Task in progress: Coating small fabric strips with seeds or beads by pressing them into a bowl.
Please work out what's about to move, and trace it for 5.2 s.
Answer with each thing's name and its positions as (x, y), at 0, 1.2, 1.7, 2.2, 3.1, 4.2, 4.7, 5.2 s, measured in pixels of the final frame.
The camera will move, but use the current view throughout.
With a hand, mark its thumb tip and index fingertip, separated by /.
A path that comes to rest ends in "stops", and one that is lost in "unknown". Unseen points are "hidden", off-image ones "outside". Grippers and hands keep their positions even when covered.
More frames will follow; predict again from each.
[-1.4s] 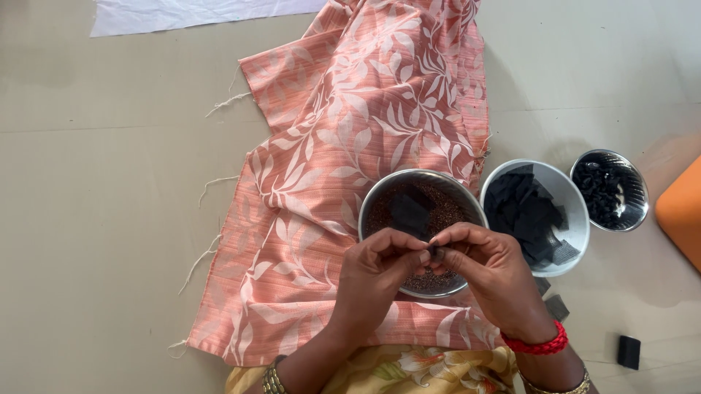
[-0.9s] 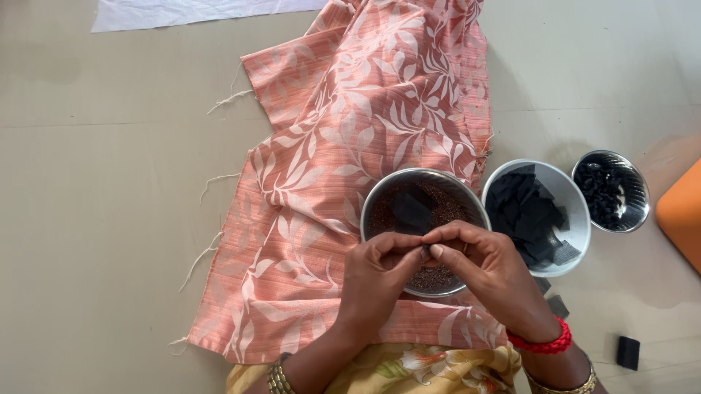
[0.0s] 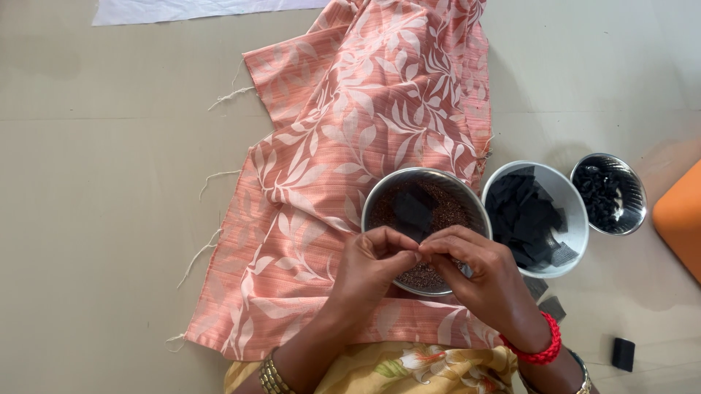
black mesh fabric piece: (423, 255) (423, 262) (426, 255) (428, 263) (409, 268) hidden hidden hidden
black mesh fabric piece: hidden hidden hidden hidden hidden hidden (416, 200) (444, 197)
left hand: (416, 256)/(416, 251) (421, 257)/(414, 252) (418, 260)/(408, 251) (424, 267)/(414, 260) (420, 265)/(411, 254) (463, 306)/(458, 286) (438, 300)/(444, 280) (431, 231)/(424, 203)
right hand: (432, 260)/(426, 247) (446, 271)/(423, 245) (445, 245)/(441, 208) (443, 272)/(424, 242) (440, 289)/(407, 255) (538, 185)/(543, 170) (423, 194)/(420, 177) (462, 198)/(460, 183)

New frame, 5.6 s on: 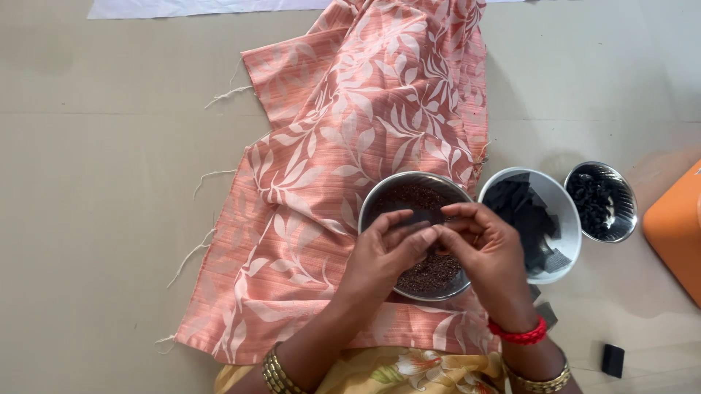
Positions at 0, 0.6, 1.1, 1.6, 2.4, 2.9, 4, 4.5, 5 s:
black mesh fabric piece: (425, 224) (401, 245) (405, 253) (409, 260) (419, 261) (416, 255) (424, 255) (428, 248) (433, 239)
left hand: (419, 232)/(415, 214) (389, 231)/(398, 228) (394, 240)/(406, 237) (403, 246)/(415, 245) (402, 245)/(414, 246) (409, 253)/(422, 255) (417, 257)/(421, 250) (428, 255)/(425, 241) (426, 245)/(423, 229)
right hand: (440, 231)/(442, 214) (419, 271)/(417, 263) (441, 258)/(434, 251) (431, 260)/(419, 245) (435, 282)/(427, 247) (433, 259)/(429, 253) (433, 261)/(428, 249) (436, 255)/(436, 239) (440, 245)/(432, 231)

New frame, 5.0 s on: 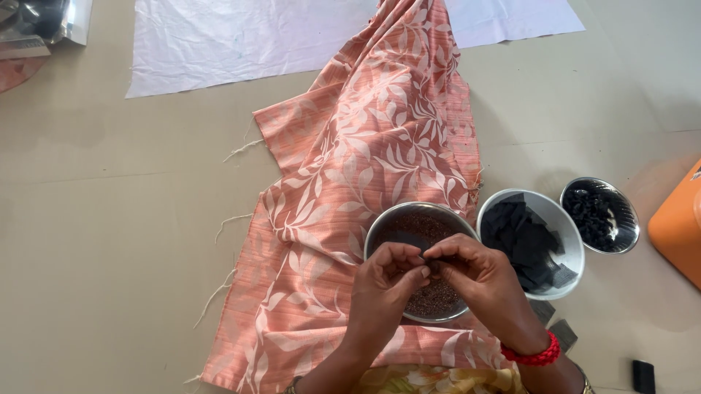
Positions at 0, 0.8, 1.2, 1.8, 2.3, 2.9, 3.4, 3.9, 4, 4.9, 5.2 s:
black mesh fabric piece: (430, 264) (427, 261) (432, 270) (434, 267) (415, 282) (426, 283) (408, 286) (424, 283) (423, 289) (433, 283) (425, 274)
left hand: (424, 270)/(420, 255) (430, 265)/(428, 265) (430, 271)/(431, 268) (430, 274)/(429, 268) (414, 277)/(411, 274) (421, 291)/(418, 283) (413, 284)/(406, 278) (425, 294)/(418, 286) (417, 290)/(408, 279) (424, 316)/(428, 306) (425, 281)/(420, 263)
right hand: (439, 269)/(429, 256) (433, 265)/(429, 263) (440, 275)/(437, 266) (443, 269)/(437, 264) (444, 306)/(411, 271) (432, 277)/(428, 262) (437, 311)/(404, 271) (429, 278)/(419, 256) (430, 279)/(421, 256) (441, 285)/(430, 270) (434, 284)/(432, 271)

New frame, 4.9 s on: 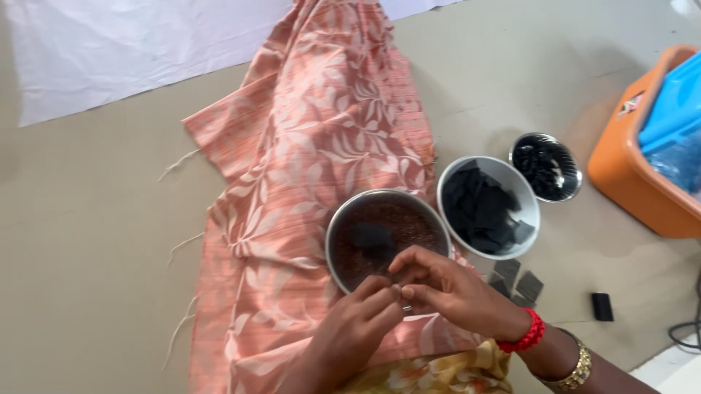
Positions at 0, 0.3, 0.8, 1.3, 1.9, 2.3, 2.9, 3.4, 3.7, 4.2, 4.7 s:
black mesh fabric piece: (396, 287) (388, 277) (400, 281) (489, 179) hidden hidden hidden hidden hidden hidden hidden
black mesh fabric piece: hidden hidden hidden hidden (357, 250) (374, 238) (381, 246) (391, 241) (401, 239) (403, 233) (393, 244)
left hand: (393, 324)/(394, 313) (389, 285)/(381, 266) (392, 288)/(390, 285) (372, 276)/(372, 255) (352, 271)/(345, 256) (364, 259)/(349, 230) (362, 244)/(365, 242) (347, 237)/(345, 232) (361, 231)/(349, 213) (376, 246)/(374, 236) (401, 250)/(391, 239)
right hand: (405, 286)/(392, 271) (398, 286)/(394, 272) (409, 275)/(401, 257) (491, 187)/(494, 171) (374, 265)/(357, 238) (394, 243)/(383, 230) (406, 232)/(398, 228) (410, 244)/(407, 236) (419, 239)/(413, 231) (423, 230)/(418, 222) (412, 237)/(409, 225)

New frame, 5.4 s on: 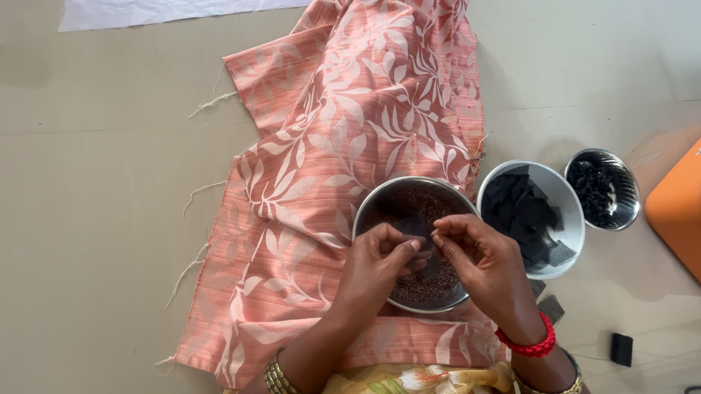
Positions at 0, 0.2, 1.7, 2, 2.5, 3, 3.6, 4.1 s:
black mesh fabric piece: (421, 250) (406, 255) (420, 263) (421, 262) (422, 262) (421, 263) (418, 255) (416, 252)
left hand: (415, 242)/(415, 245) (396, 244)/(397, 239) (410, 253)/(425, 246) (409, 252)/(425, 247) (411, 252)/(427, 245) (411, 252)/(426, 245) (407, 244)/(422, 233) (407, 245)/(422, 241)
right hand: (442, 241)/(440, 226) (435, 263)/(431, 249) (442, 263)/(432, 250) (448, 262)/(439, 251) (449, 264)/(440, 251) (447, 264)/(438, 251) (421, 286)/(419, 251) (437, 269)/(427, 254)

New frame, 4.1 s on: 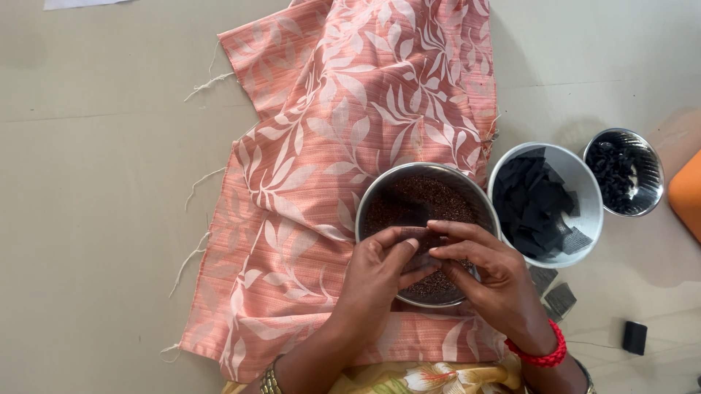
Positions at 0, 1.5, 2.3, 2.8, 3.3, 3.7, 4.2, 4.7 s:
black mesh fabric piece: (422, 247) (434, 253) (433, 253) (447, 257) (441, 260) (440, 260) (447, 259) (434, 261)
left hand: (413, 240)/(428, 236) (418, 255)/(423, 250) (426, 259)/(424, 245) (433, 263)/(429, 252) (432, 261)/(435, 252) (432, 260)/(435, 254) (441, 265)/(441, 248) (429, 260)/(431, 252)
right hand: (443, 265)/(434, 250) (450, 260)/(451, 232) (443, 263)/(434, 240) (456, 265)/(447, 249) (455, 266)/(443, 254) (450, 261)/(442, 253) (456, 256)/(456, 248) (443, 280)/(440, 251)

